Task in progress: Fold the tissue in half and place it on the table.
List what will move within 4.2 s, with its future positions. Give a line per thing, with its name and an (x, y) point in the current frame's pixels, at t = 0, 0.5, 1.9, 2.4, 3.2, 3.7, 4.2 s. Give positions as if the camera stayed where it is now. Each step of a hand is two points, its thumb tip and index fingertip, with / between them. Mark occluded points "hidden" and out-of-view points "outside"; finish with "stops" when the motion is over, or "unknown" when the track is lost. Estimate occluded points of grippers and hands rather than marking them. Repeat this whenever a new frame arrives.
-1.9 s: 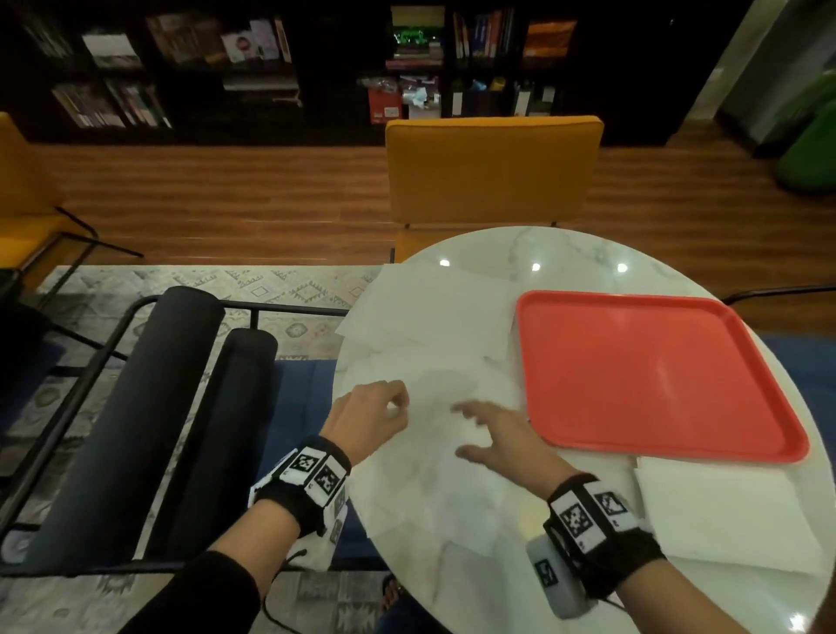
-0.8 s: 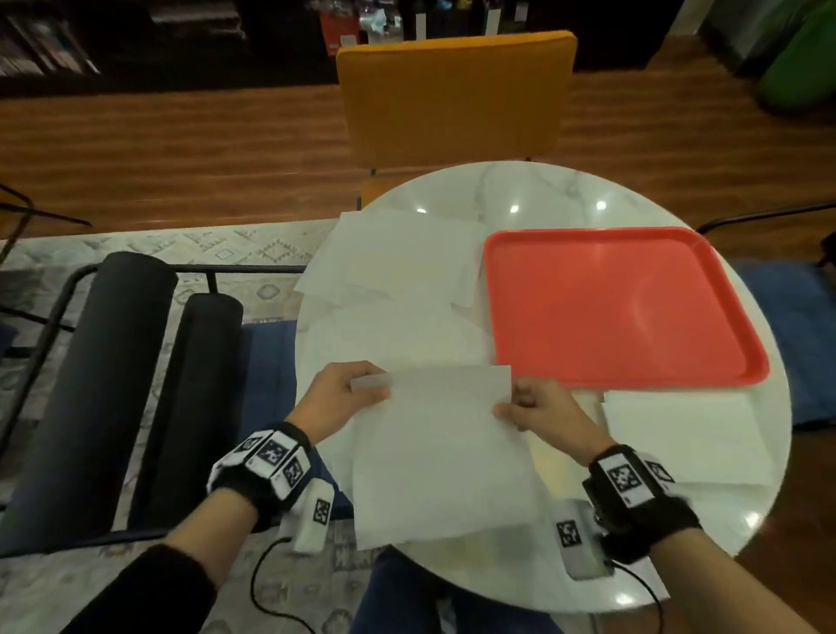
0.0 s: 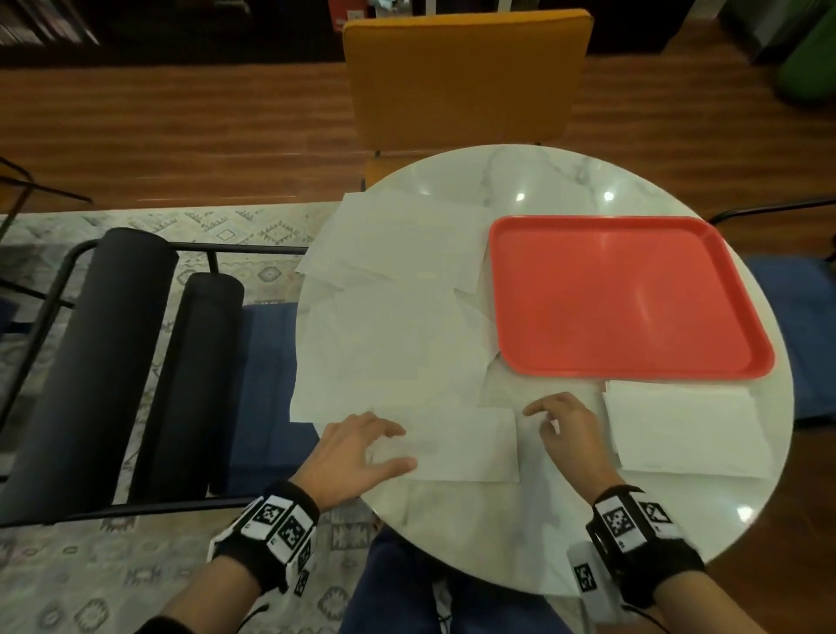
white paper tissue: (447, 444) (438, 444) (664, 426) (687, 425) stops
white paper tissue: hidden hidden hidden (404, 369) (414, 375) (424, 380) (424, 441)
left hand: (414, 460)/(409, 434) (431, 465)/(406, 421) (449, 441)/(466, 433) unknown
right hand: (550, 427)/(523, 415) (450, 457)/(445, 412) (766, 446)/(754, 445) unknown

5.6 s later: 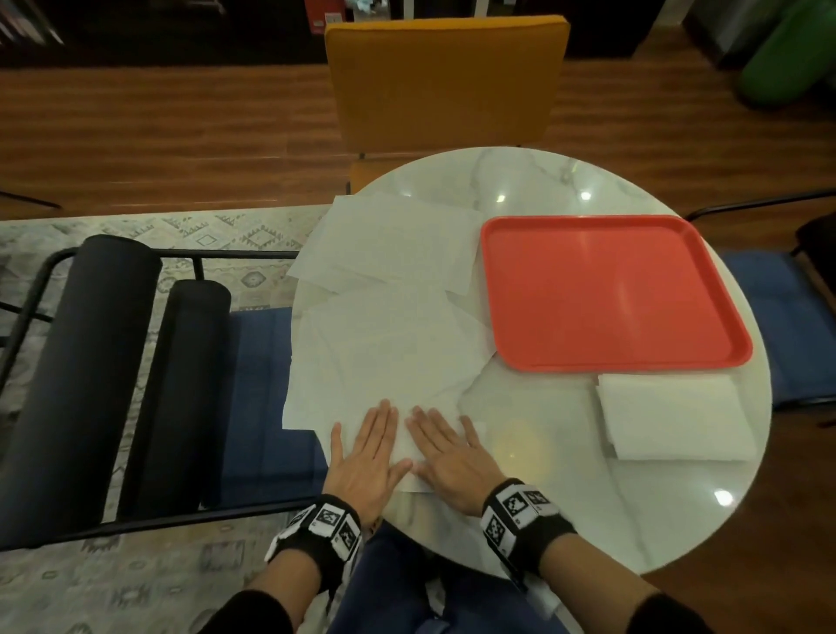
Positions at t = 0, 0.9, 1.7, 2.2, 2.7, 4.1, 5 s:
white paper tissue: (415, 455) (478, 419) (602, 415) (678, 412) stops
white paper tissue: hidden hidden (395, 360) (395, 360) hidden (467, 358) (445, 444)
left hand: (405, 461)/(389, 426) (453, 425)/(453, 391) unknown
right hand: (412, 465)/(413, 419) (494, 427)/(500, 420) unknown

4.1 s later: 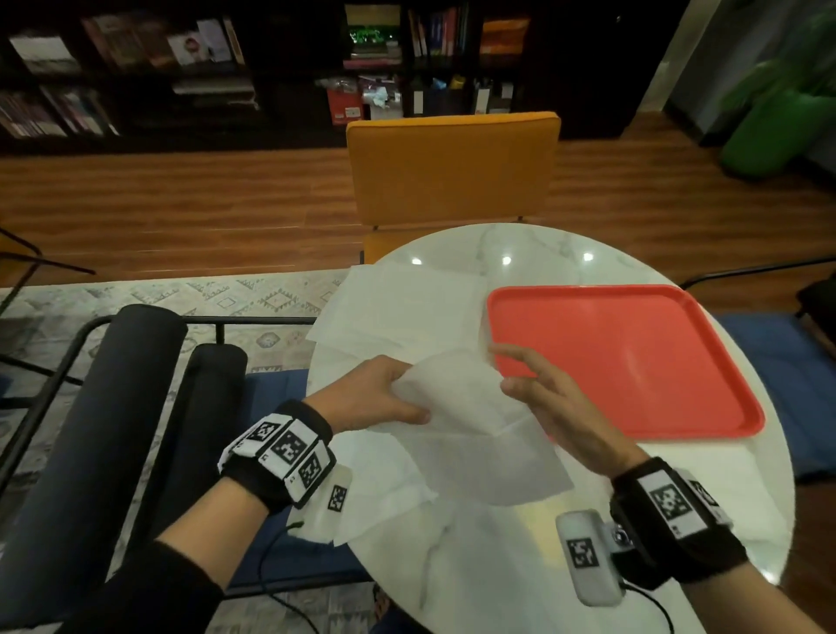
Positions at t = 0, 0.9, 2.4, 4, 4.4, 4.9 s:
white paper tissue: (477, 429) (457, 518) (458, 526) (696, 489) stops
left hand: (429, 417)/(432, 403) (398, 462)/(399, 454) (438, 543)/(411, 499) unknown
right hand: (502, 389)/(485, 356) (513, 470)/(502, 457) (507, 524)/(507, 476) unknown

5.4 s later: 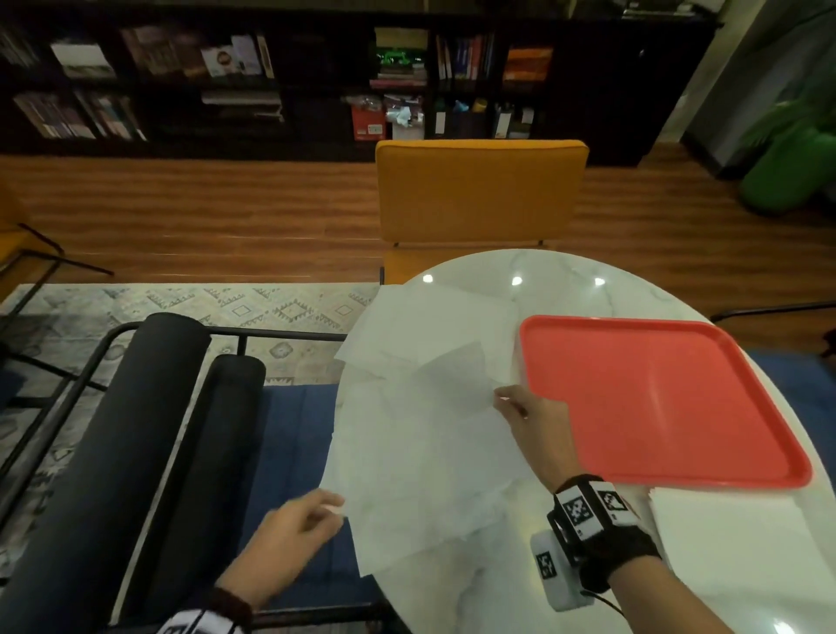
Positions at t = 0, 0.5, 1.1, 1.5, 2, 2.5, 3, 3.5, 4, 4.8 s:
white paper tissue: (453, 453) (483, 458) (472, 503) (506, 440) (519, 503) (498, 525) (496, 548) (485, 551) (497, 550) (707, 554)

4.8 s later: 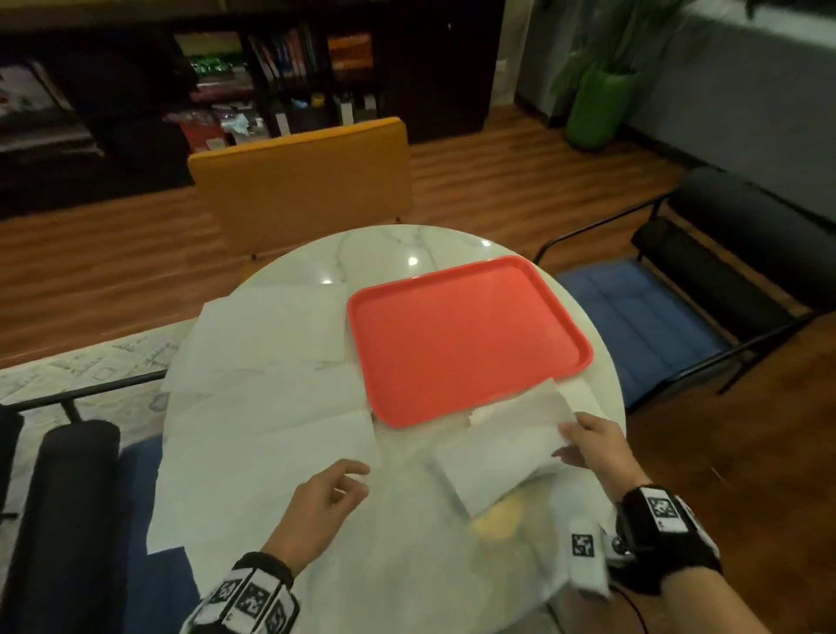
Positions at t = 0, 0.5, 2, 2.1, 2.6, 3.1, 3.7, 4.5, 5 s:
white paper tissue: (507, 447) (534, 426) stops
white paper tissue: (281, 412) (281, 412) hidden hidden (304, 455) (323, 503) (330, 521) (319, 526) (337, 518)

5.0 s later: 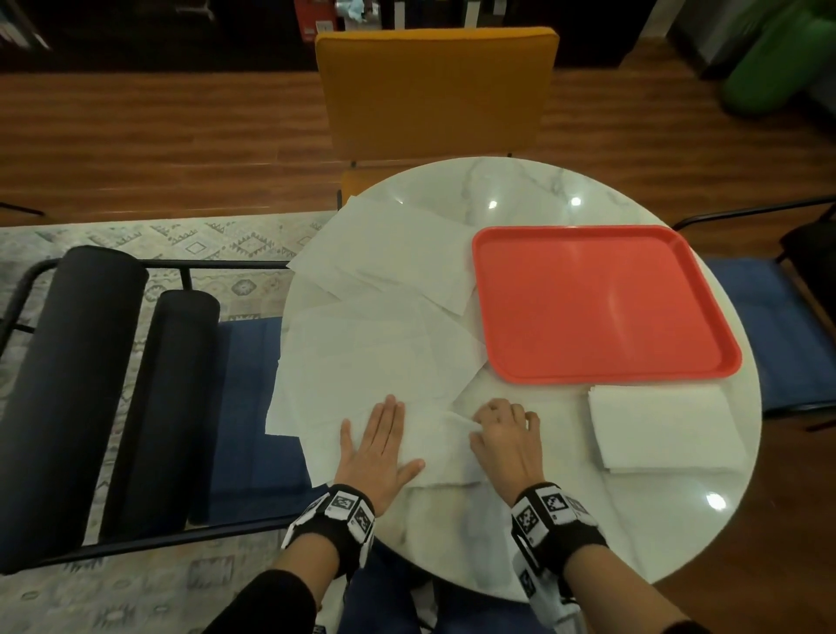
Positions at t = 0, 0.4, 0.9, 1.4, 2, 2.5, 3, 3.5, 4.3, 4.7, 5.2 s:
white paper tissue: (428, 448) (488, 431) (643, 427) (660, 426) stops
white paper tissue: hidden hidden hidden (366, 363) (366, 363) (357, 358) (344, 352) (430, 406) (445, 436) (441, 449) (439, 450)
left hand: (416, 447)/(391, 411) (462, 430)/(467, 426) (498, 437)/(505, 432) unknown
right hand: (479, 451)/(480, 439) (518, 426)/(516, 416) (717, 450)/(703, 443) unknown

